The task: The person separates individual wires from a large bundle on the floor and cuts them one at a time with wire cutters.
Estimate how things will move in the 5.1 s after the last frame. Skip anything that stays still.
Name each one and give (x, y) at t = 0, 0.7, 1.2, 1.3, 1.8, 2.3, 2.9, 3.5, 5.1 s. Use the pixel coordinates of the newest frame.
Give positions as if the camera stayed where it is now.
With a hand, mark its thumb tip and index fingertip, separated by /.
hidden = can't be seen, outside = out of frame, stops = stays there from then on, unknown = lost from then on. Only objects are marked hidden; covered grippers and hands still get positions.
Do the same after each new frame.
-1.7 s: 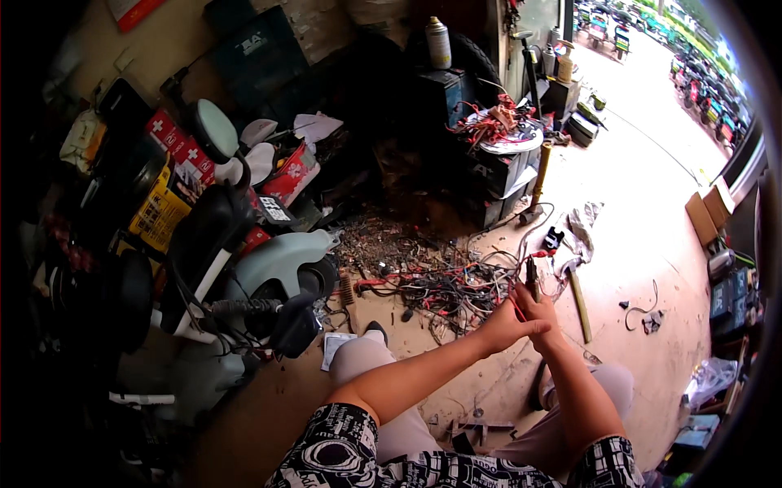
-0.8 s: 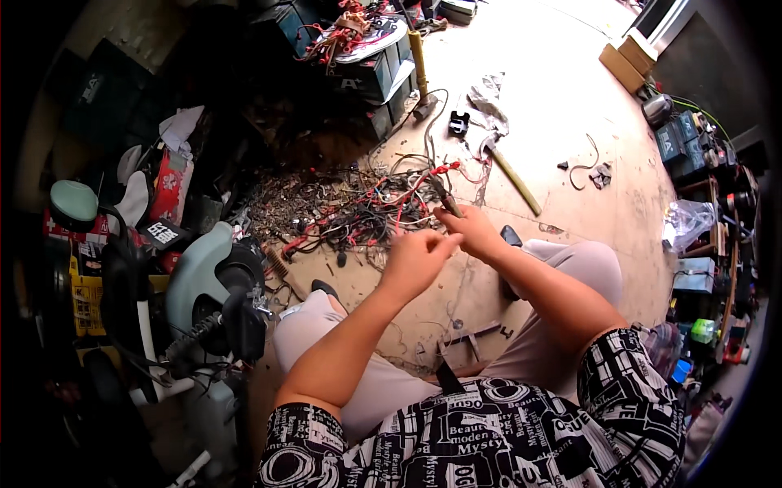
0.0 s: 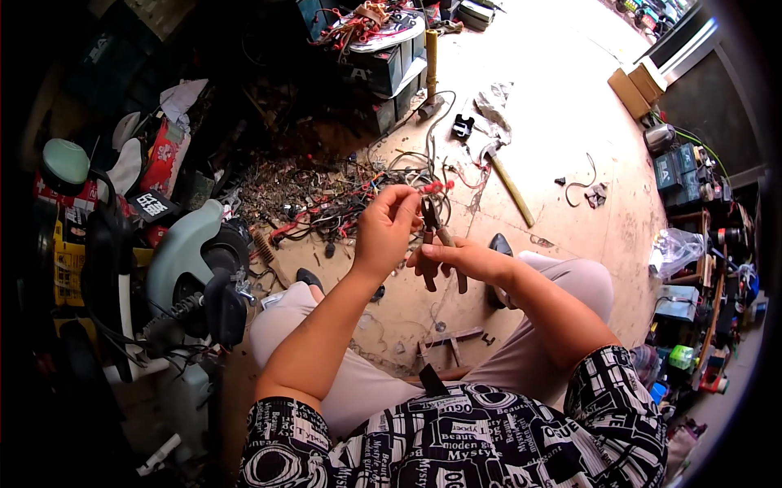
wire cutters with worn handles: (436, 235) (429, 254) (433, 240) (435, 235) (436, 233) (434, 235) (437, 233) (439, 229) (448, 195)
short red wire: (415, 215) (407, 233) (392, 217) (391, 215) (407, 206) (405, 207) (405, 210) (408, 224) (429, 202)
left hand: (413, 195)/(416, 194) (393, 197)/(400, 199) (387, 195)/(392, 195) (388, 197)/(392, 195) (402, 209)/(406, 206) (402, 211)/(406, 207) (403, 214)/(405, 207) (413, 216)/(414, 226) (442, 213)/(435, 224)
right hand: (426, 247)/(417, 264) (436, 284)/(401, 291) (438, 268)/(409, 267) (436, 262)/(414, 258) (438, 257)/(432, 256) (434, 255)/(432, 261) (430, 251)/(438, 263) (427, 241)/(444, 256) (425, 209)/(431, 217)

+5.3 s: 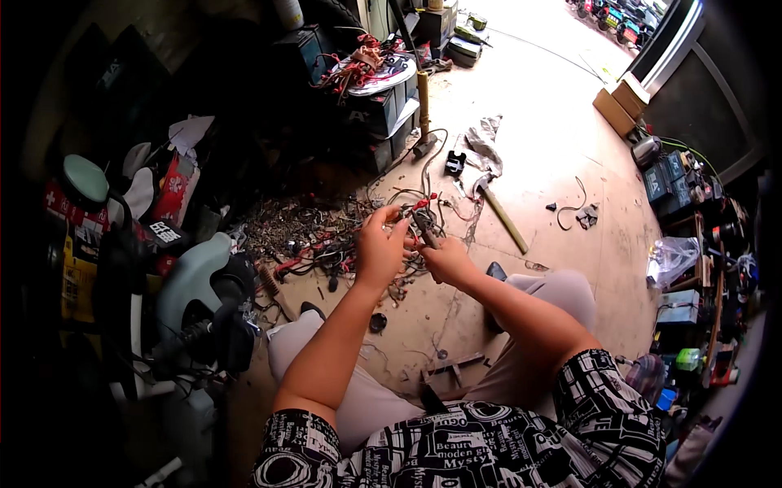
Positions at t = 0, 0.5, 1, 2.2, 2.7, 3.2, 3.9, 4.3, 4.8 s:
wire cutters with worn handles: (428, 238) (429, 249) (430, 250) (432, 248) (428, 247) (436, 266) stops
short red wire: (407, 213) (406, 224) (403, 227) (405, 225) (398, 229) (403, 249) stops
left hand: (406, 221)/(404, 218) (402, 225)/(402, 221) (401, 228)/(401, 225) (401, 227)/(401, 223) (400, 230)/(399, 226) (401, 252)/(400, 250) stops
right hand: (420, 247)/(428, 260) (415, 260)/(421, 274) (416, 261)/(431, 273) (422, 260)/(431, 273) (422, 258)/(438, 274) (428, 276)/(435, 278) (428, 269)/(437, 273) (424, 276)/(435, 283) (423, 274)/(439, 283)

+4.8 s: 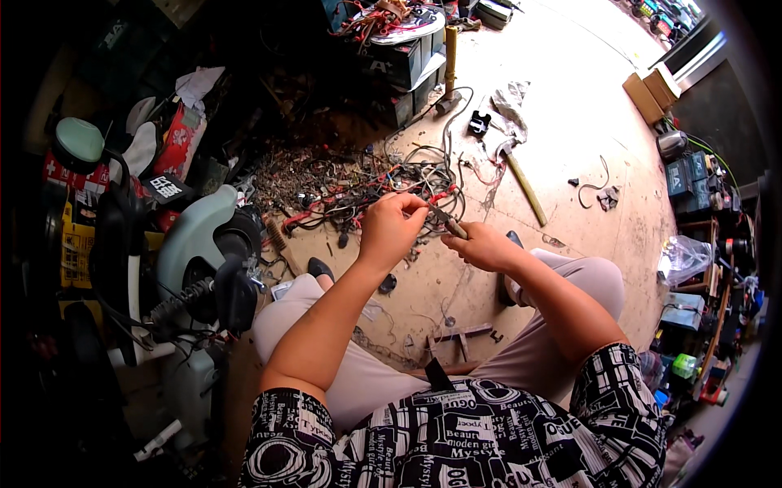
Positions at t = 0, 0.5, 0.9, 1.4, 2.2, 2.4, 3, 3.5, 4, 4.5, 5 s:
wire cutters with worn handles: (452, 226) (453, 224) (454, 223) (455, 224) (457, 223) (463, 231) (472, 306) (461, 264) (460, 266) (455, 245) (454, 200)
short red wire: (425, 205) (428, 204) (426, 203) (430, 202) (430, 201) (432, 214) (443, 300) (434, 237) (432, 242) (433, 218) (431, 196)
left hand: (421, 210)/(421, 207) (426, 209)/(424, 205) (424, 206)/(423, 204) (424, 206)/(424, 203) (427, 207)/(425, 208) (429, 222)/(428, 220) (437, 310)/(438, 311) (432, 243)/(431, 241) (427, 248)/(428, 245) (430, 228)/(431, 228) (460, 218)/(462, 206)
right hand: (442, 238)/(457, 249) (443, 237)/(458, 257) (445, 237)/(457, 252) (445, 237)/(457, 255) (447, 232)/(460, 243) (460, 235)/(471, 243) (473, 313)/(480, 307) (448, 275)/(460, 292) (451, 276)/(470, 281) (446, 254)/(457, 267) (438, 207)/(432, 210)

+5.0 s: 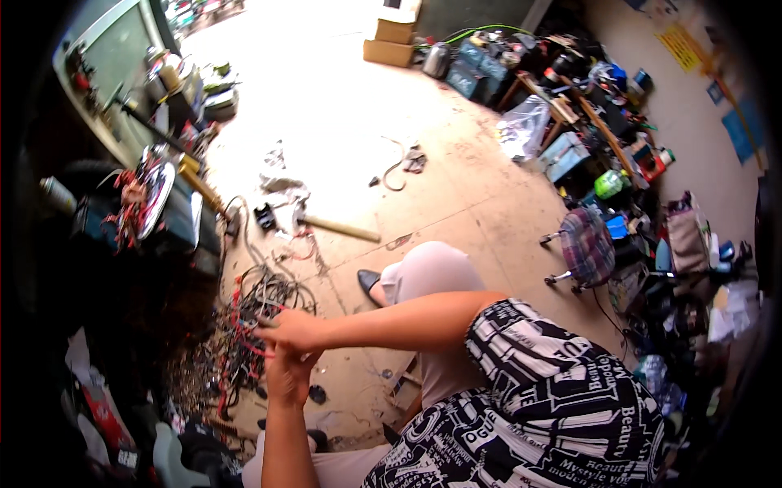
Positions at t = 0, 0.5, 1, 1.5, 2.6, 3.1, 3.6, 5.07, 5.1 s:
wire cutters with worn handles: (269, 322) (247, 323) (245, 323) (247, 329) (260, 339) (265, 339) (273, 334) (280, 240) (276, 241)
short red wire: (247, 340) (216, 313) (213, 328) (213, 331) (241, 337) (243, 336) (245, 332) (329, 384) (334, 386)
left hand: (275, 340)/(278, 320) (261, 324)/(256, 319) (221, 331)/(217, 321) (214, 331)/(215, 325) (235, 343)/(244, 344) (234, 344)/(235, 339) (240, 342)/(241, 338) (316, 372)/(315, 369) (323, 373)/(321, 370)
right hand: (261, 341)/(265, 341) (248, 342)/(259, 348) (256, 335)/(263, 337) (263, 348)/(270, 350) (270, 347)/(279, 346) (264, 359)/(288, 368) (270, 353)/(296, 355) (271, 242)/(267, 257) (269, 240)/(263, 256)

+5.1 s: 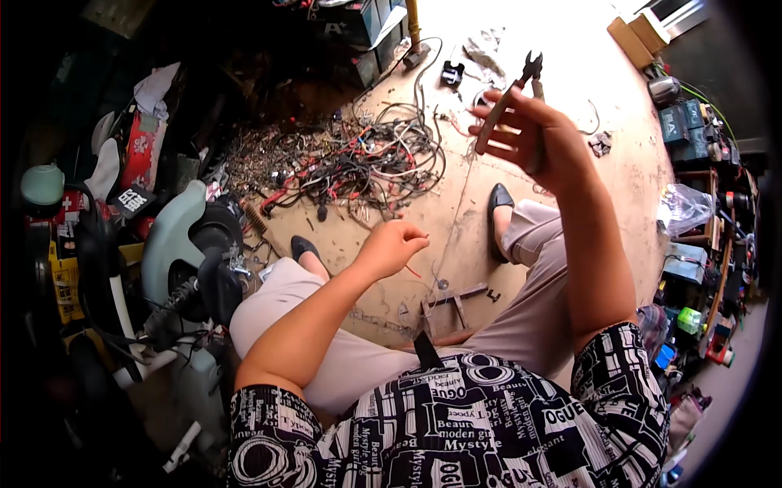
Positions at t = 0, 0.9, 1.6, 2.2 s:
wire cutters with worn handles: (520, 100) (585, 112) (543, 111) (482, 98)
short red wire: (412, 260) (444, 275) stops
white wire with black connector: hidden (405, 155) (348, 99) (400, 108)
left hand: (425, 244)/(422, 238) (413, 194)/(410, 175) (346, 109)/(354, 107) (383, 148)/(399, 148)
right hand: (519, 93)/(489, 100) (599, 105)/(546, 94) (537, 99)/(501, 101) (456, 105)/(447, 107)

